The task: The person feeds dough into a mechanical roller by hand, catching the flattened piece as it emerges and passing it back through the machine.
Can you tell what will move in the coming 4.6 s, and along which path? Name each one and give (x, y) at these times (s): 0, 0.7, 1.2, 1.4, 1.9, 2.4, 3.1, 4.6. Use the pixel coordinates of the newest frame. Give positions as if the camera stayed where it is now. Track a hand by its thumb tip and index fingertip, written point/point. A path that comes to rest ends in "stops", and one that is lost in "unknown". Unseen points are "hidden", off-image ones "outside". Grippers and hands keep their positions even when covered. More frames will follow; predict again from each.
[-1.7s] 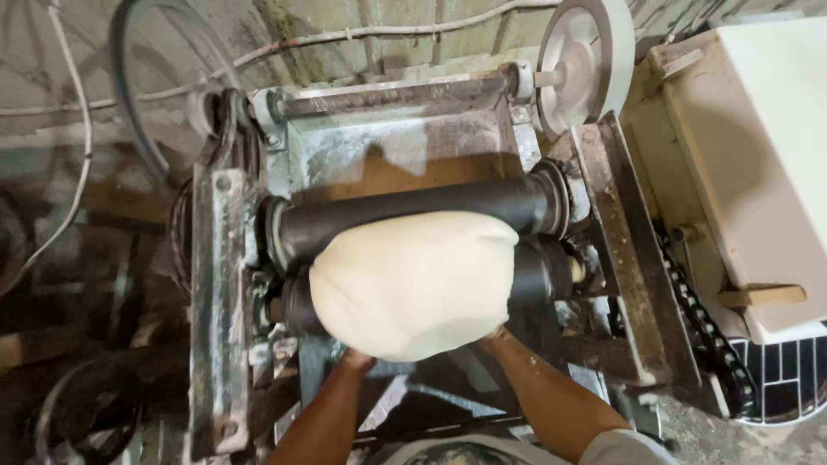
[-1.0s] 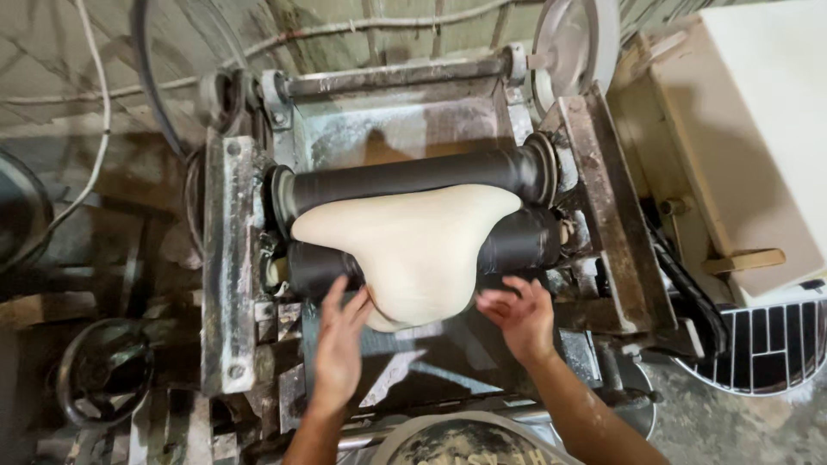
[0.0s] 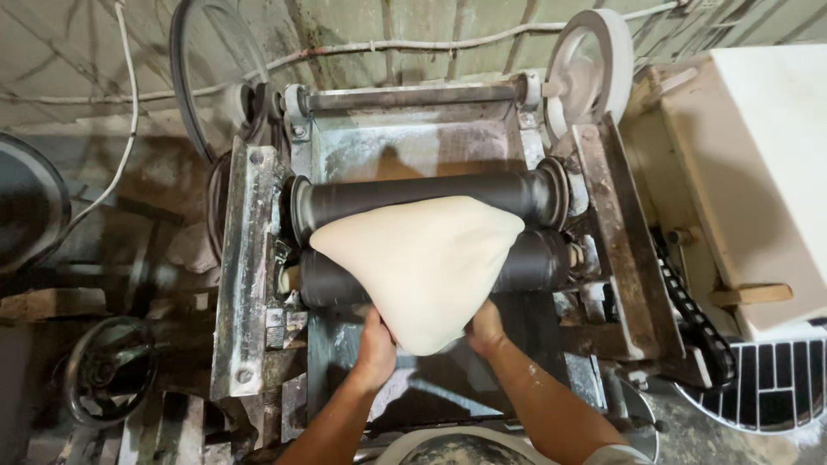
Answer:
large pale lump of dough: (419, 265) (431, 283) (430, 267) (430, 266) (430, 276) (425, 271) (427, 268) (430, 279)
left hand: (378, 301)/(402, 296) (381, 301)/(393, 306) (380, 294)/(405, 285) (360, 294)/(395, 281) (371, 325)/(387, 338) (382, 293)/(401, 282) (361, 330)/(379, 339) (391, 296)/(400, 303)
right hand: (472, 291)/(456, 285) (479, 290)/(465, 295) (486, 286)/(461, 282) (518, 287)/(479, 278) (491, 305)/(477, 305) (477, 284)/(457, 281) (503, 316)/(485, 322) (486, 294)/(473, 295)

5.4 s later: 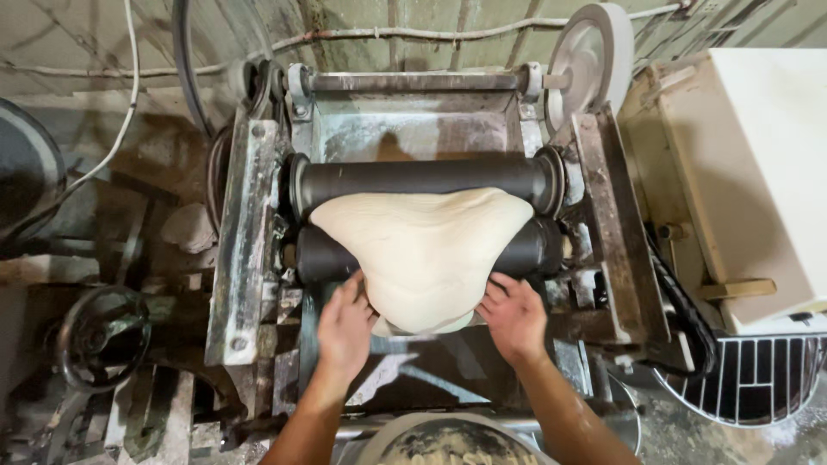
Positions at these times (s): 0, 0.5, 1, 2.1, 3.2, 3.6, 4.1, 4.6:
large pale lump of dough: (423, 254) (430, 262) (429, 252) (428, 255) (433, 275) (425, 272) (418, 266) (429, 273)
left hand: (338, 290)/(369, 271) (370, 290)/(384, 298) (379, 274)/(398, 269) (384, 266)/(393, 261) (354, 296)/(375, 304) (372, 247)/(393, 248) (375, 236)/(395, 233) (350, 257)/(367, 258)
right hand: (524, 284)/(490, 277) (482, 279)/(471, 284) (469, 266)/(448, 262) (467, 263)/(449, 264) (442, 255)/(429, 264) (455, 261)/(443, 269) stops

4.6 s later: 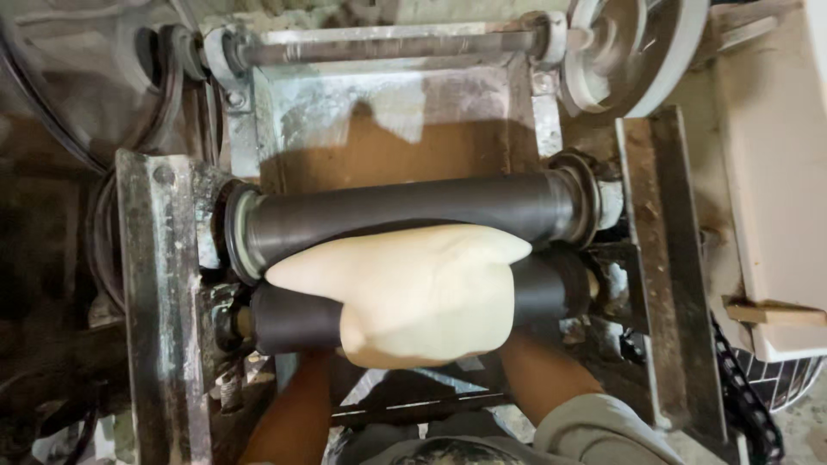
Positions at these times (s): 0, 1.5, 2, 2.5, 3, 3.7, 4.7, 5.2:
large pale lump of dough: (421, 292) (412, 282) (408, 267) (426, 299) (426, 355) (412, 267) (413, 273) (420, 263)
left hand: (327, 286)/(347, 280) (323, 369)/(336, 359) (334, 305)/(343, 293) (361, 326)/(389, 312) (376, 401)/(354, 348) (355, 304)/(365, 289) (342, 349)/(358, 359) (368, 303)/(371, 285)
right hand: (453, 270)/(436, 276) (506, 320)/(491, 332) (487, 279)/(474, 279) (509, 324)/(472, 305) (544, 371)/(467, 355) (488, 296)/(469, 289) (499, 319)/(479, 323) (468, 285)/(451, 277)

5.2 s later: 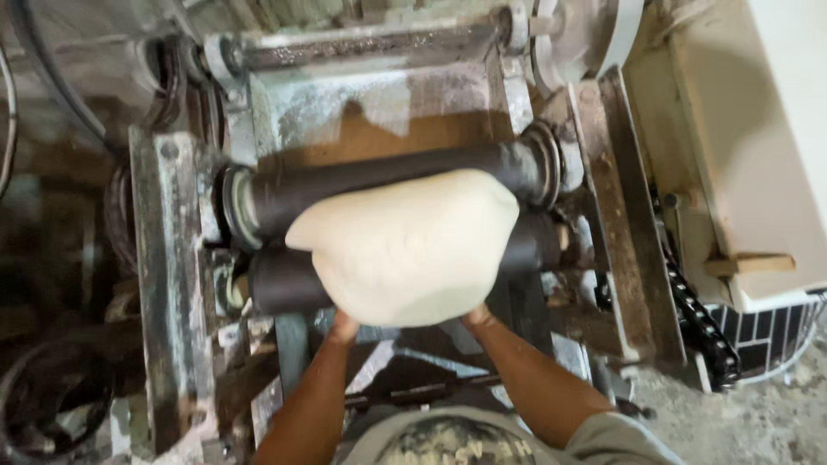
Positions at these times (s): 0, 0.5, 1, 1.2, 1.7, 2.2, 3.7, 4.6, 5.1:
large pale lump of dough: (408, 248) (409, 269) (411, 257) (403, 252) (392, 254) (395, 268) (418, 251) stops
left hand: (360, 286)/(364, 272) (345, 298)/(380, 285) (339, 342)/(335, 322) (360, 313)/(363, 311) (357, 300)/(370, 285) (318, 339)/(334, 343) (363, 259)/(378, 252) (309, 335)/(328, 311) (358, 267)/(373, 257)
right hand: (455, 266)/(439, 261) (472, 284)/(440, 274) (521, 305)/(499, 302) (475, 285)/(465, 283) (462, 272)/(448, 265) (485, 294)/(473, 298) (462, 251)/(447, 253) (527, 294)/(505, 292) (458, 261)/(445, 260)

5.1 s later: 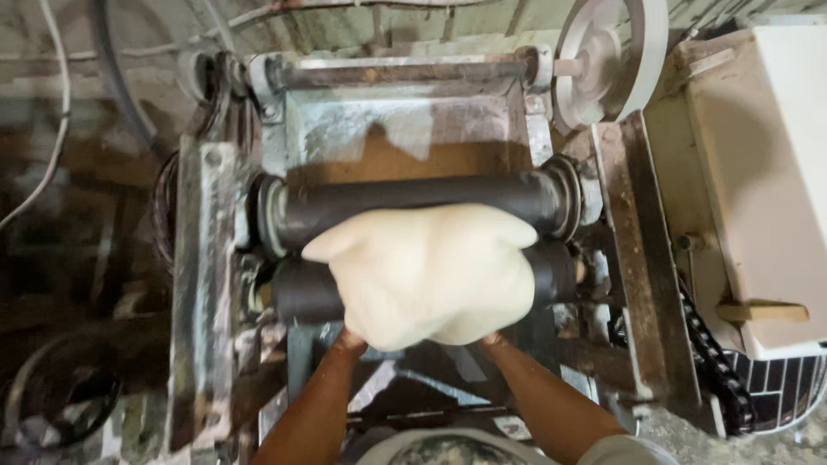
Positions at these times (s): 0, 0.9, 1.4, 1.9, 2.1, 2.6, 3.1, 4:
large pale lump of dough: (426, 274) (427, 272) (425, 272) (419, 295) (415, 280) (418, 280) (417, 289) (410, 274)
left hand: (371, 289)/(386, 279) (341, 347)/(361, 348) (370, 288)/(390, 281) (343, 329)/(375, 307) (322, 356)/(337, 321) (360, 274)/(376, 273) (342, 320)/(377, 301) (359, 275)/(380, 268)
right hand: (469, 289)/(455, 287) (507, 330)/(490, 329) (465, 288)/(450, 286) (503, 309)/(467, 303) (535, 324)/(503, 315) (469, 280)/(454, 279) (504, 306)/(464, 299) (464, 279)/(445, 275)

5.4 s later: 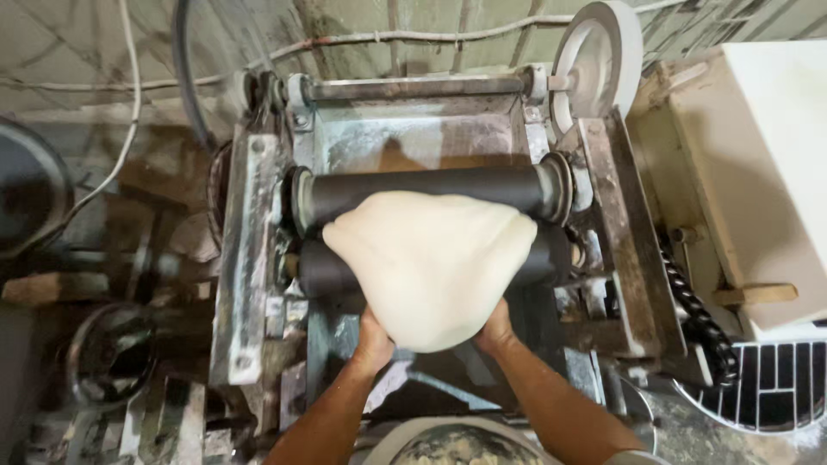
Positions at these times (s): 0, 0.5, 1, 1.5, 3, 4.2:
left hand: (380, 289)/(399, 276) (336, 326)/(350, 307) (367, 275)/(387, 276) (356, 292)/(390, 275) (334, 326)/(351, 303) (344, 299)/(382, 284)
right hand: (487, 278)/(465, 271) (532, 306)/(502, 304) (473, 274)/(459, 277) (505, 284)/(467, 277) (541, 301)/(515, 301) (523, 289)/(489, 287)

